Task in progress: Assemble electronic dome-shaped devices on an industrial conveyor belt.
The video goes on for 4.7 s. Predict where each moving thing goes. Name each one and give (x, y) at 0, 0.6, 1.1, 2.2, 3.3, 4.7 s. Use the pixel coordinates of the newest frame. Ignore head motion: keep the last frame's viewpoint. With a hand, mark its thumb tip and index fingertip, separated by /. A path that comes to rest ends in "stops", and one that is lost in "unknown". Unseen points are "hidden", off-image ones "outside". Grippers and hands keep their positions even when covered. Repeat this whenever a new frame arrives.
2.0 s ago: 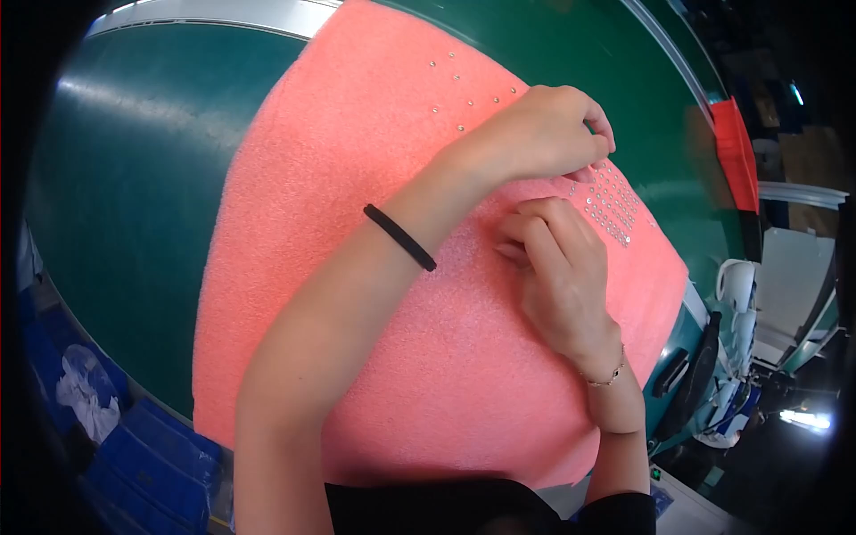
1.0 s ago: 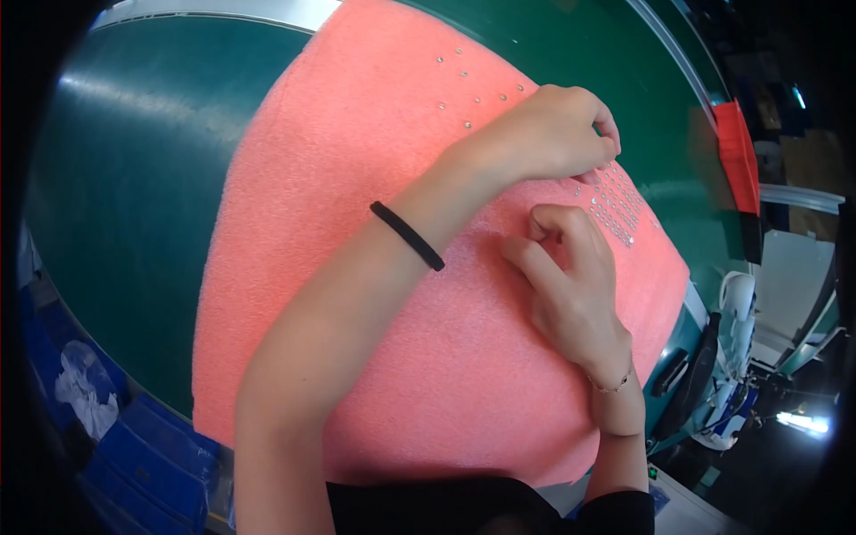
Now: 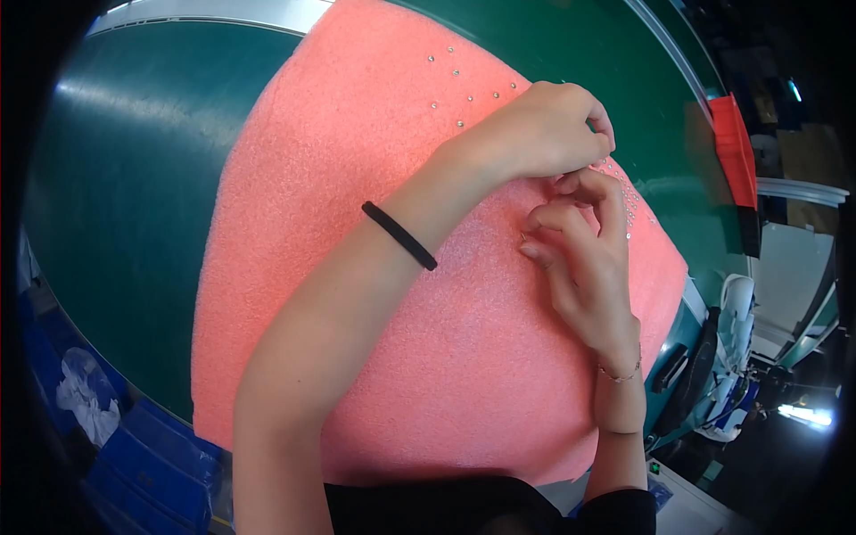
left hand: (599, 147)/(597, 150) (602, 147)/(600, 149) (603, 140)/(602, 144) (601, 160)/(599, 162) (556, 129)/(558, 136) (553, 99)/(553, 107)
right hand: (529, 244)/(537, 224) (535, 247)/(541, 237) (554, 230)/(548, 213) (527, 253)/(532, 244) (511, 239)/(517, 225) (410, 421)/(403, 406)

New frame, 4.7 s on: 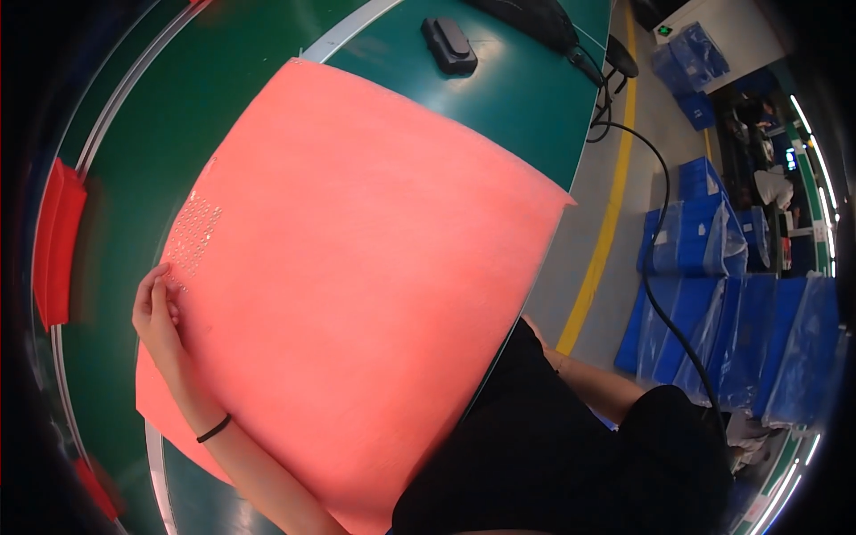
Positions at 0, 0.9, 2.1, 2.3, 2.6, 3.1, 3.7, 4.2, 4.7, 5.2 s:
left hand: (157, 277)/(165, 265) (163, 277)/(173, 264) (169, 285)/(177, 272) (172, 275)/(182, 262) (169, 284)/(178, 272) (182, 279)/(189, 269) (183, 283)/(190, 271) stops
right hand: (507, 322)/(495, 321) (493, 313)/(501, 309) (522, 300)/(513, 307) (519, 305)/(513, 307) (516, 303)/(515, 293) (559, 339)/(567, 336) (230, 305)/(216, 298) (233, 316)/(226, 310) (277, 340)/(264, 349) (289, 325)/(273, 338)

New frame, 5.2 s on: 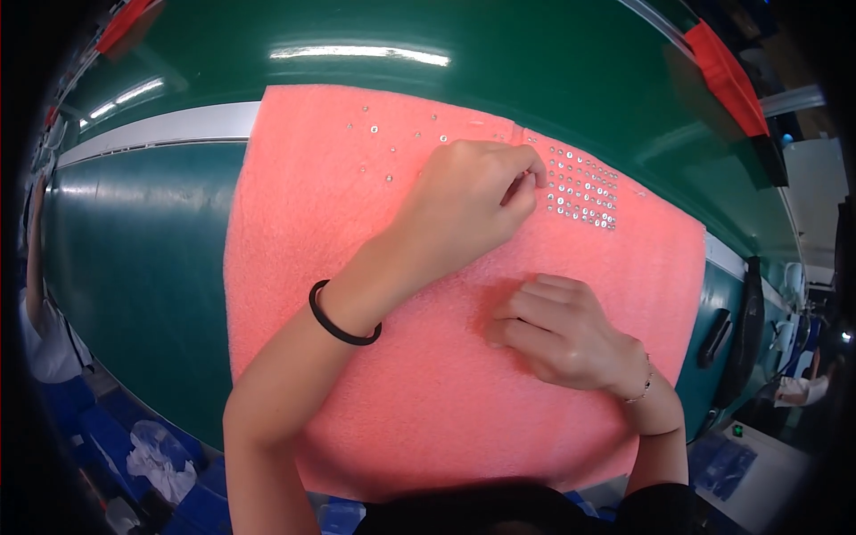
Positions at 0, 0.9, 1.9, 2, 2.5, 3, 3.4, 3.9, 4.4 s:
right hand: (518, 342)/(507, 336) (512, 330)/(511, 324) (509, 323)/(509, 315) (517, 323)/(519, 312) (531, 335)/(531, 323) (527, 415)/(533, 403) (528, 378)/(522, 366) (484, 333)/(487, 325) (482, 327)/(482, 316)

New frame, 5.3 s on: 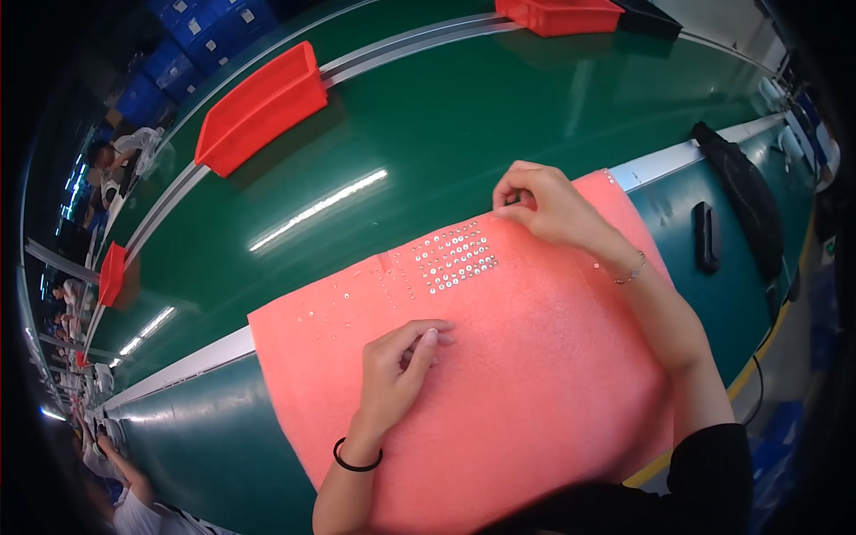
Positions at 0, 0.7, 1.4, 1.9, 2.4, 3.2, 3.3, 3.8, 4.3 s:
right hand: (504, 214)/(505, 207) (504, 215)/(506, 207) (519, 221)/(517, 219) (516, 219)/(519, 214) (514, 215)/(515, 210) (514, 217)/(515, 209) (517, 219)/(520, 214) (517, 228)/(520, 222) (518, 228)/(523, 223)

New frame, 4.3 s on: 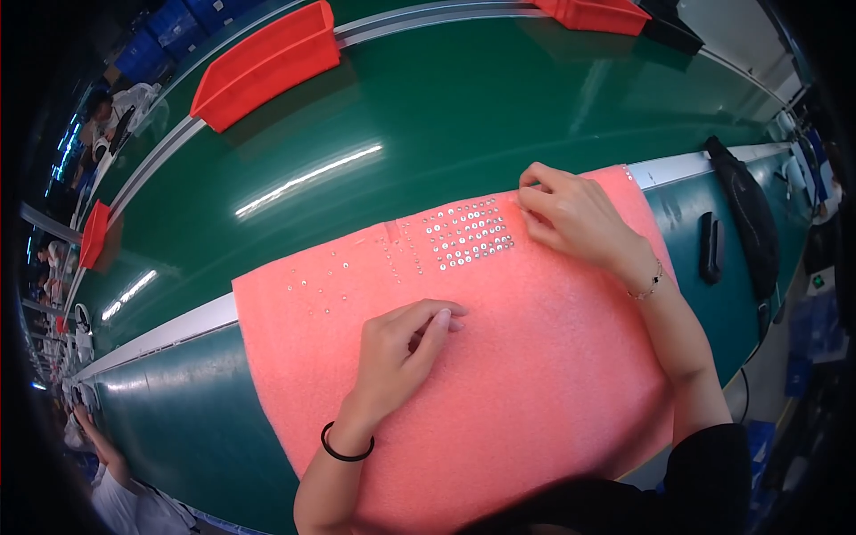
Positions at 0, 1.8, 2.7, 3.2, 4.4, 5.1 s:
right hand: (533, 212)/(539, 207) (554, 228)/(532, 209) (572, 201)/(547, 184) (560, 206)/(536, 192) (529, 203)/(523, 192) (518, 203)/(511, 192)

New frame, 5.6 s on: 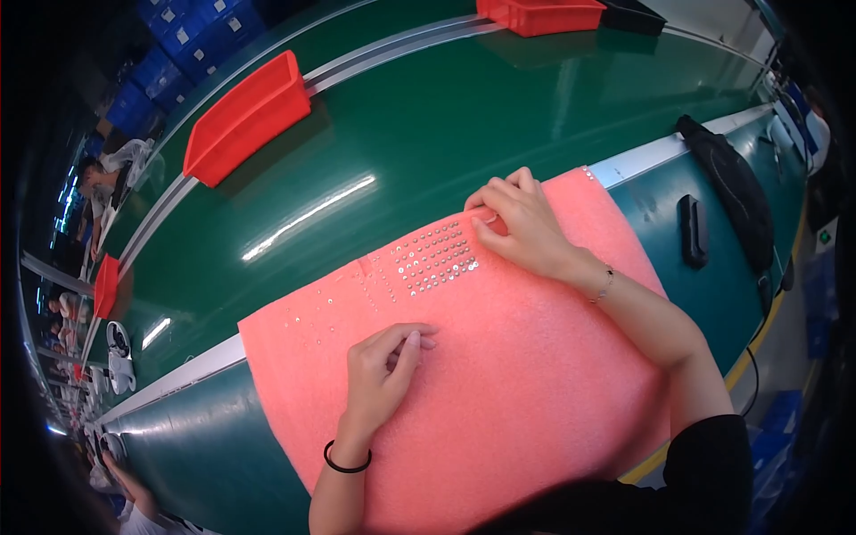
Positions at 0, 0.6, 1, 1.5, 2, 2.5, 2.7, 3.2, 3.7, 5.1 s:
left hand: (412, 335)/(426, 333) outside outside outside (574, 418)/(572, 405) (568, 403)/(573, 393) stops
right hand: (481, 223)/(479, 212) (487, 225)/(480, 212) (488, 224)/(478, 210) (491, 223)/(476, 204) (482, 310)/(451, 306) (492, 326)/(454, 316) stops

